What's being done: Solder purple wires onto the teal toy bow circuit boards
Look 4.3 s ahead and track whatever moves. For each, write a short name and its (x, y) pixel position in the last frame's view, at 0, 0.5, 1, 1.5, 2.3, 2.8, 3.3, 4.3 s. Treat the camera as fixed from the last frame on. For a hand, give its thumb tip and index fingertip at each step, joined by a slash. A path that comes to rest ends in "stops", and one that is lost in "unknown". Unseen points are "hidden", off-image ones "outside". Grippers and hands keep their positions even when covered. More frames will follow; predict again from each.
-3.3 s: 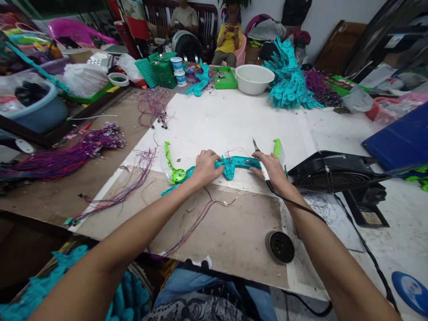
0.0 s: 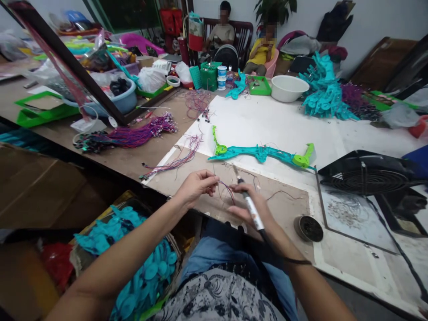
white soldering iron: (252, 209) (284, 212) (324, 186) (320, 187) (323, 192) stops
thin purple wire harness: (226, 186) (237, 198) (251, 177) (249, 180) (242, 184) (250, 190) (249, 192) (241, 187)
left hand: (222, 178)/(216, 181) (217, 194)/(212, 198) (220, 173)/(212, 177) (212, 176)/(207, 177) (211, 182)/(206, 186) stops
right hand: (231, 206)/(236, 191) (268, 196)/(265, 192) (297, 177)/(298, 170) (297, 178)/(299, 169) (304, 177)/(307, 170) (305, 182)/(308, 176) (301, 180)/(305, 174) (306, 179)/(310, 173)

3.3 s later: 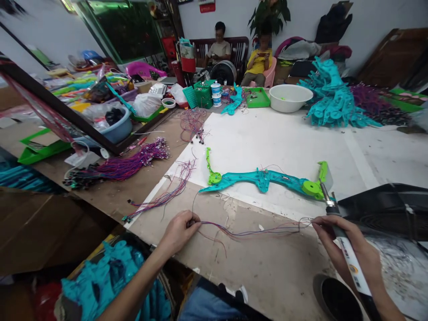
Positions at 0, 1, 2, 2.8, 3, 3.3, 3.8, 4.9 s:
white soldering iron: (349, 255) (353, 254) (297, 246) (345, 285) (352, 280) (335, 286) outside (320, 272)
thin purple wire harness: (251, 233) (243, 225) (228, 228) (231, 243) (232, 238) (223, 229) (189, 249) (218, 238)
left hand: (200, 222)/(199, 223) (201, 222)/(197, 222) (196, 228)/(194, 231) (194, 246)/(196, 235) (192, 242)/(194, 232) (179, 219)/(182, 206) (199, 185)/(206, 156) (273, 251)/(275, 251)
right hand: (317, 227)/(321, 217) (324, 224)/(328, 216) (276, 230)/(272, 219) (299, 247)/(304, 237) (304, 241)/(312, 229) (292, 249)/(298, 238) (353, 271)/(380, 270) (284, 239)/(288, 232)

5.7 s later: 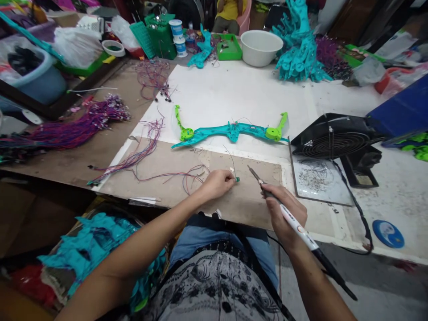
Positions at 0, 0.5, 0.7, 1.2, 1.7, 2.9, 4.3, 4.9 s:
white soldering iron: (293, 222) (272, 203) (268, 207) (259, 204) (285, 234) (271, 235) (411, 237) (292, 173)
thin purple wire harness: (187, 176) (190, 176) (190, 177) (188, 176) (189, 177) (189, 177) (202, 178) (235, 182)
left hand: (232, 181)/(234, 185) (245, 189)/(240, 191) (242, 190)/(238, 190) (235, 185)/(234, 189) (231, 184)/(231, 184) (231, 184)/(231, 186) (253, 161)/(254, 160) (254, 159)/(255, 158)
right hand: (267, 198)/(263, 186) (249, 188)/(251, 180) (245, 190)/(247, 183) (243, 188)/(242, 181) (260, 208)/(256, 204) (248, 209)/(243, 203) (393, 213)/(417, 210) (271, 158)/(274, 148)

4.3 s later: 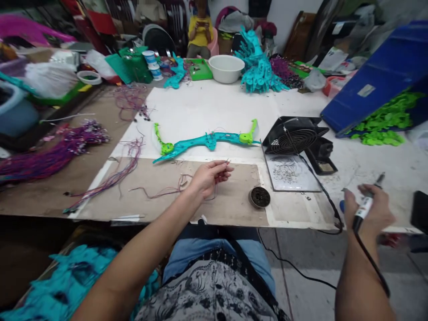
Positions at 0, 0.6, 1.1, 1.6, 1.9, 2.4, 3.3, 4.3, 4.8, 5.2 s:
teal toy bow with green tips: (211, 140) (211, 140) (211, 140) (211, 140) (211, 140) (211, 140) (211, 140) (211, 140) (209, 140) (206, 152)
white soldering iron: (364, 208) (258, 169) (260, 170) (218, 188) (229, 174) (248, 175) (335, 156) (329, 185) (235, 139) (235, 153)
thin purple wire harness: (182, 187) (213, 186) (208, 186) (183, 193) (180, 196) (202, 189) (224, 177) (136, 178) hidden hidden
left hand: (227, 165)/(228, 163) (225, 163)/(227, 161) (172, 195)/(171, 198) (157, 193)/(160, 196) (113, 170)/(117, 173) (173, 182)/(168, 166) (177, 154)/(176, 156) (149, 142)/(148, 144) (177, 149)/(180, 150) (181, 148)/(184, 150)
right hand: (348, 190)/(363, 184) (240, 159)/(241, 150) (246, 161)/(245, 154) (199, 178)/(196, 173) (203, 173)/(206, 162) (222, 169)/(227, 156) (292, 134)/(318, 126) (282, 157)/(283, 151) (230, 142)/(227, 134) (231, 153)/(226, 147)

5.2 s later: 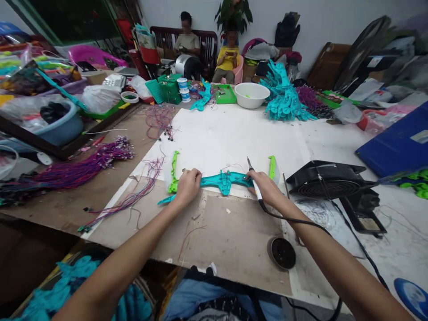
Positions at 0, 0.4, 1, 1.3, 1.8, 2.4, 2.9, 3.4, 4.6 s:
teal toy bow with green tips: (225, 181) (229, 212) stops
white soldering iron: (256, 187) (274, 230) (266, 230) (262, 221) (268, 222) (271, 223) (275, 224) (274, 223) (269, 231)
left hand: (200, 175)/(202, 177) (204, 206)/(207, 207) (235, 210)/(233, 210) (238, 210)/(235, 210) (240, 211)/(239, 211) (243, 213)/(243, 214) stops
right hand: (252, 186)/(246, 179) (261, 223)/(257, 215) (247, 215)/(246, 209) (241, 211)/(245, 201) (244, 211)/(250, 201) (246, 210)/(253, 200) (250, 210)/(257, 201) (248, 211)/(254, 200) (250, 213)/(249, 205)

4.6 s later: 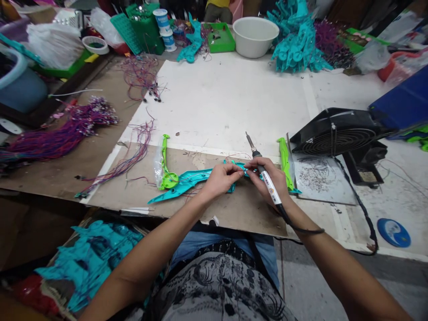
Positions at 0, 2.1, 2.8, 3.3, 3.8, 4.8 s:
white soldering iron: (270, 185) hidden hidden (264, 194) (261, 201) (261, 190)
left hand: (244, 172)/(245, 175) (77, 182)/(83, 178) (78, 186)/(73, 174) (184, 183)/(190, 170) (237, 179)/(242, 174) (240, 172)/(242, 177)

